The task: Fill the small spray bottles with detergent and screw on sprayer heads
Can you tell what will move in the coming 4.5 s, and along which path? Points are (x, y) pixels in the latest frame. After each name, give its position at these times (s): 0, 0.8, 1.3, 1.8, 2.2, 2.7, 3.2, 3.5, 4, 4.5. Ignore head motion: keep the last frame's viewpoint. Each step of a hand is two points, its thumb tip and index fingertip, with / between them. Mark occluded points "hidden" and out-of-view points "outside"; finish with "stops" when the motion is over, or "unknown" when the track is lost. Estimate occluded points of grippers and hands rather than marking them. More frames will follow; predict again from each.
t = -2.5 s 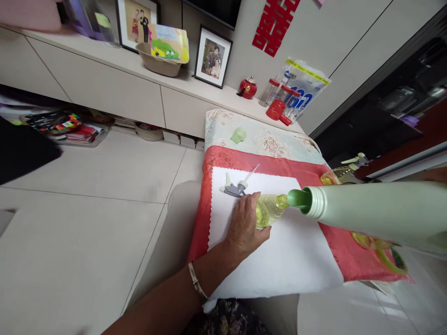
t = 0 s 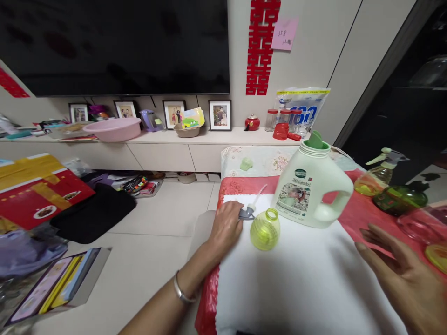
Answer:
gray and green sprayer head: (246, 213) (248, 214) (235, 199) (255, 250) (270, 287) (273, 244) (276, 215) (277, 201) (272, 202) (273, 204)
left hand: (238, 221)/(245, 210) (239, 218)/(249, 212) (227, 209)/(236, 198) (248, 261)/(270, 243) (265, 297)/(266, 278) (274, 222)/(271, 200) (281, 223)/(283, 213) (281, 222)/(282, 206) (278, 221)/(277, 205) (272, 215)/(274, 209)
right hand: (356, 242)/(365, 228) (310, 288)/(305, 267) (293, 289)/(286, 270) (297, 303)/(296, 259) (280, 293)/(271, 273) unknown

